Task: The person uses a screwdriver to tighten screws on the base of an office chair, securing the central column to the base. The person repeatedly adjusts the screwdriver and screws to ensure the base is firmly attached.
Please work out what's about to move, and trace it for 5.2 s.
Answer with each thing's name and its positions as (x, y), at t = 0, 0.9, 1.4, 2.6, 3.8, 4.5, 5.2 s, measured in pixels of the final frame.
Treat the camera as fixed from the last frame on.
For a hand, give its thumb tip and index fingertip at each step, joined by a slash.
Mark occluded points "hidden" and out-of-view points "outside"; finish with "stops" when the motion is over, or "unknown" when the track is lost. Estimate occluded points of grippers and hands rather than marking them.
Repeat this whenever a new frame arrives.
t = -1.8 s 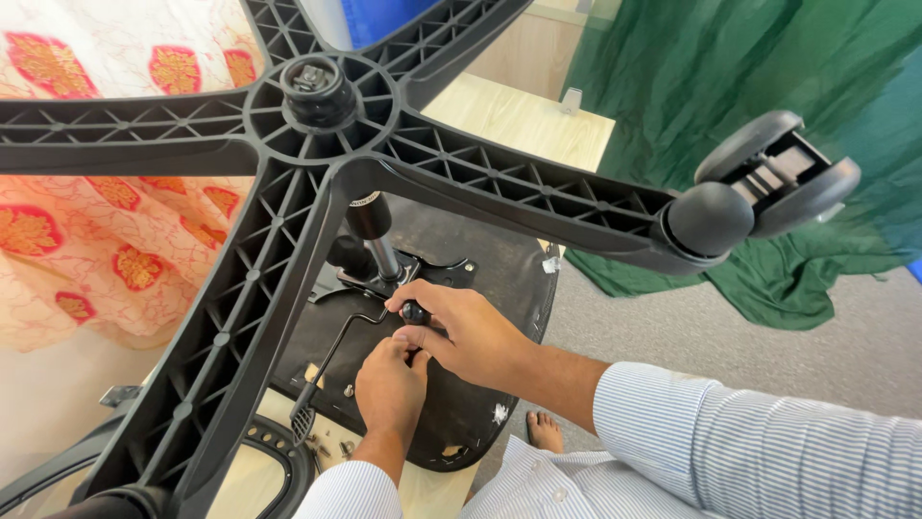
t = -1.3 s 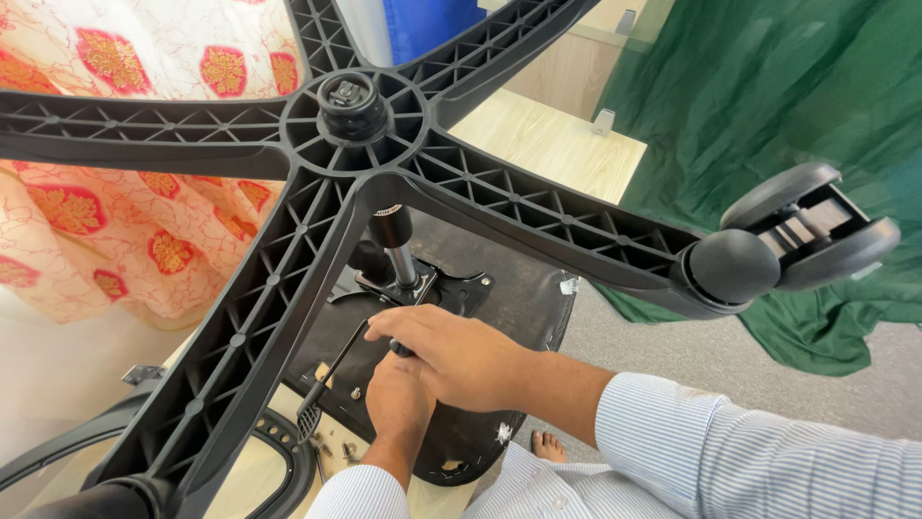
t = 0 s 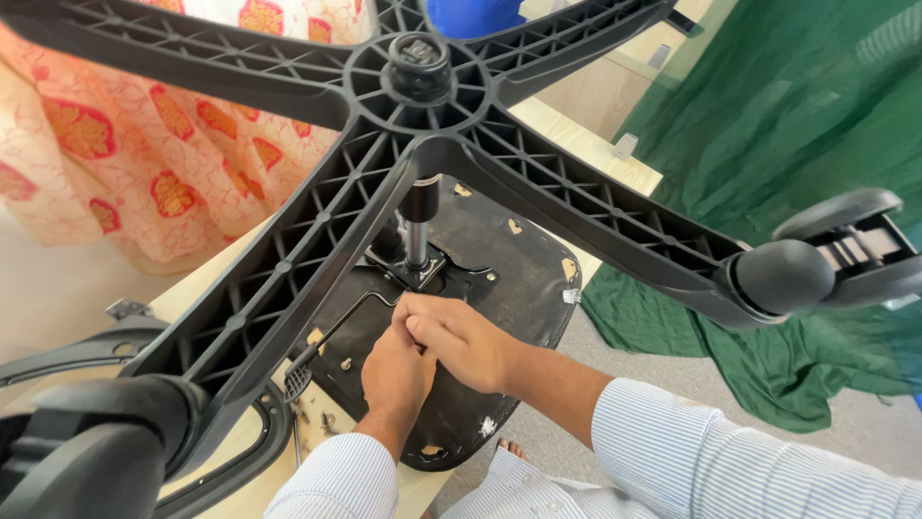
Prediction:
short black-handled screwdriver: hidden hidden hidden (430, 307) (427, 313) (448, 323) (445, 314)
left hand: (434, 345)/(418, 331) (439, 353)/(403, 304) (443, 353)/(421, 315) (438, 333)/(436, 324) (437, 315)/(430, 304) (451, 331)/(445, 298) (447, 333)/(443, 311)
right hand: (407, 322)/(401, 340) (457, 333)/(465, 336) (427, 324)/(442, 340) (409, 337)/(415, 308) (432, 334)/(417, 297) (439, 343)/(424, 298) (453, 331)/(423, 295)

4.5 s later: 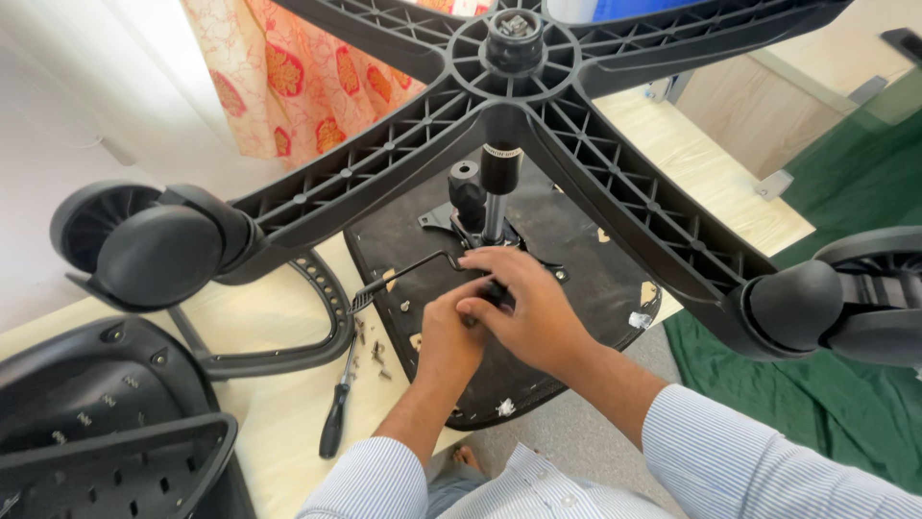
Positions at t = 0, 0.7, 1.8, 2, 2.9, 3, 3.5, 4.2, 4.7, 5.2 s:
short black-handled screwdriver: (487, 297) (488, 290) (487, 297) (494, 299) (501, 286) (507, 279) (507, 288) (498, 307) (499, 309) (469, 306)
small metal screw: hidden hidden hidden hidden hidden hidden hidden (375, 364) (422, 340) (422, 344)
left hand: (492, 309)/(495, 279) (488, 310)/(491, 289) (490, 313)/(496, 288) (494, 311)/(494, 286) (500, 313)/(492, 276) (472, 309)/(462, 286) (393, 373)/(381, 386) (378, 370)/(372, 370) (423, 342)/(419, 332) (422, 347)/(423, 336)
right hand: (469, 307)/(467, 263) (486, 303)/(472, 265) (482, 313)/(488, 271) (493, 308)/(491, 276) (497, 297)/(494, 269) (503, 285)/(506, 258) (504, 296)/(510, 268) (499, 315)/(500, 289) (502, 315)/(502, 287) (474, 309)/(474, 283)

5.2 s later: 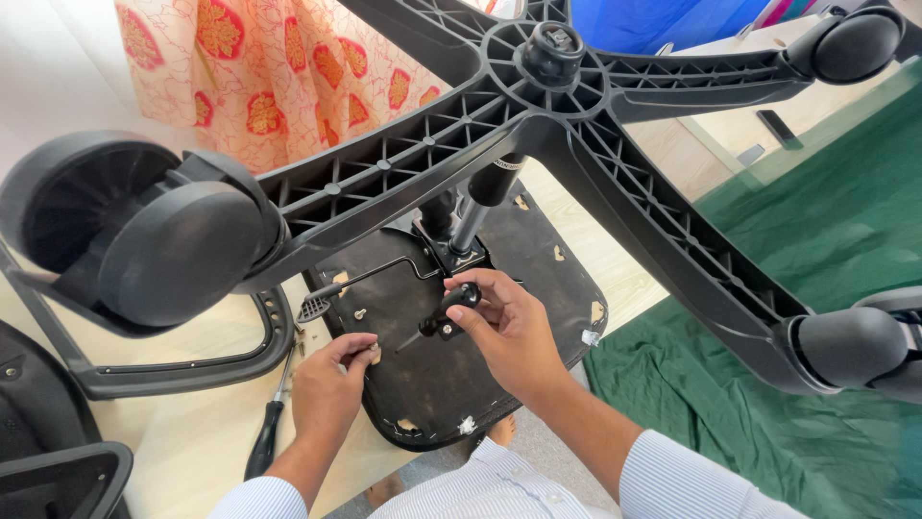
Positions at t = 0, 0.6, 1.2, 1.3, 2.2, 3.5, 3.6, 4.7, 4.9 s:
short black-handled screwdriver: (445, 310) (422, 303) (418, 310) (417, 310) (400, 314) (392, 328) (394, 327) (418, 342) (424, 349)
small metal screw: (373, 347) (369, 349) (373, 350) (374, 349) (374, 348) (382, 357) (382, 352) (375, 363) (374, 374)
left hand: (373, 351)/(373, 339) (362, 349)/(366, 336) (366, 351)/(370, 341) (366, 352)/(372, 343) (370, 353)/(374, 345) (388, 362)/(379, 351) (388, 357)/(379, 346) (402, 365)/(376, 346) (402, 372)/(376, 351)
right hand: (451, 313)/(451, 284) (426, 302)/(427, 276) (424, 309)/(425, 283) (421, 310)/(422, 284) (399, 321)/(398, 291) (396, 320)/(382, 278) (397, 316)/(380, 279) (412, 336)/(393, 307) (429, 323)/(403, 285)

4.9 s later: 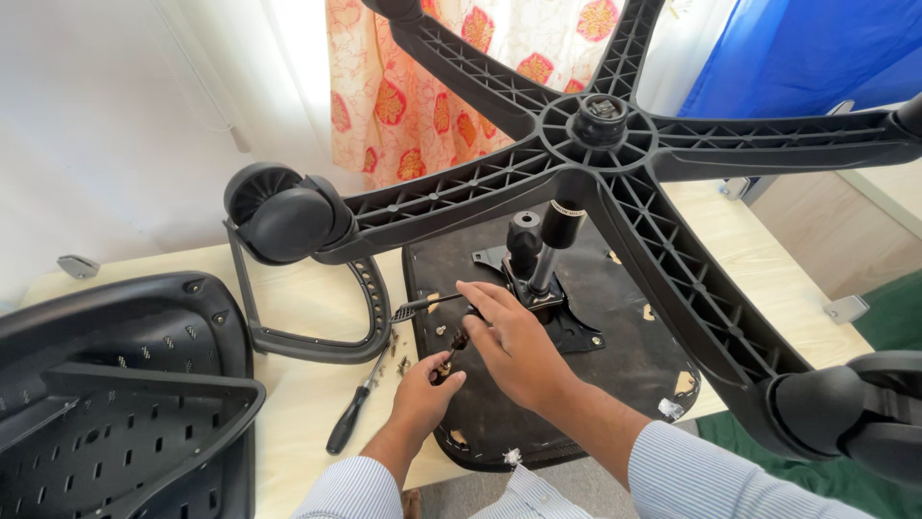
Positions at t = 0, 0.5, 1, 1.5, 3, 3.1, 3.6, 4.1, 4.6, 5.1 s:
short black-handled screwdriver: (461, 340) (456, 335) (450, 327) (449, 323) (439, 316) (441, 322) (447, 329) (451, 319) (443, 321) (450, 325)
right hand: (469, 320)/(458, 287) (470, 320)/(454, 291) (456, 315)/(449, 285) (458, 313)/(439, 278) (441, 309)/(431, 272) (430, 320)/(425, 289) (436, 320)/(437, 297) (439, 317)/(439, 282) (444, 305)/(433, 274) (438, 324)/(432, 294)

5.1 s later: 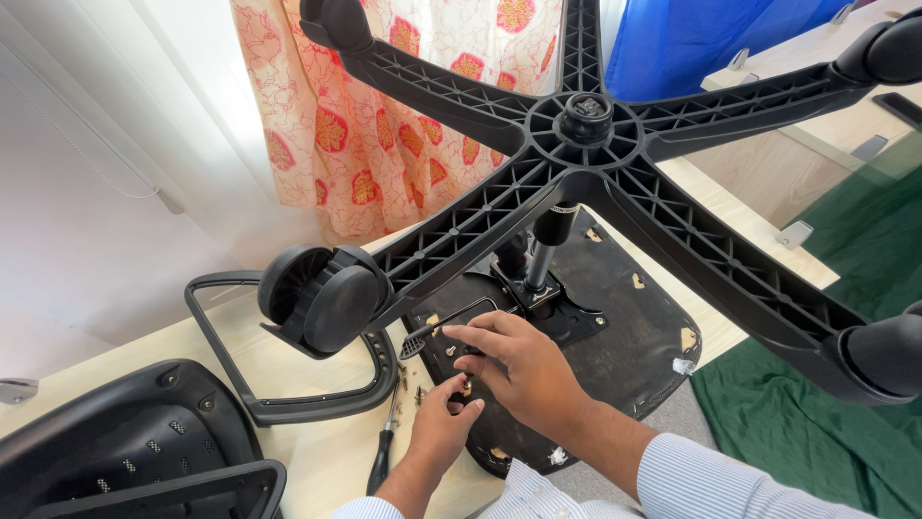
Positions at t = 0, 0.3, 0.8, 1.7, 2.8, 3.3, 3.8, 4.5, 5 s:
left hand: (480, 406)/(464, 378) (481, 405)/(464, 378) (481, 404)/(465, 376) (462, 368)/(468, 370) (423, 362)/(445, 378) (437, 362)/(458, 378) (442, 362)/(465, 382) (449, 363)/(468, 384) (434, 363)/(454, 384)
right hand: (464, 362)/(448, 332) (467, 353)/(447, 320) (470, 360)/(458, 327) (471, 343)/(461, 312) (469, 358)/(450, 330) (461, 362)/(451, 333) (466, 360)/(457, 321) (470, 359)/(462, 327) (468, 353)/(464, 310)

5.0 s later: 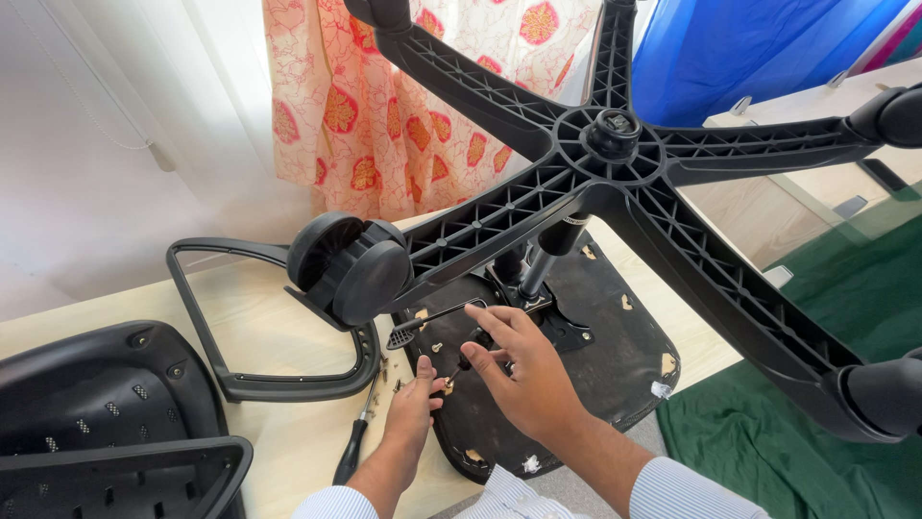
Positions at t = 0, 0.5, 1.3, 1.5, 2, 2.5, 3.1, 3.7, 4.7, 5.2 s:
right hand: (469, 350)/(468, 307) (477, 337)/(465, 310) (471, 348)/(463, 308) (464, 360)/(459, 328) (466, 357)/(463, 321) (472, 347)/(464, 309) (473, 349)/(467, 323) (485, 338)/(480, 297) (470, 357)/(464, 320) (476, 352)/(467, 324)

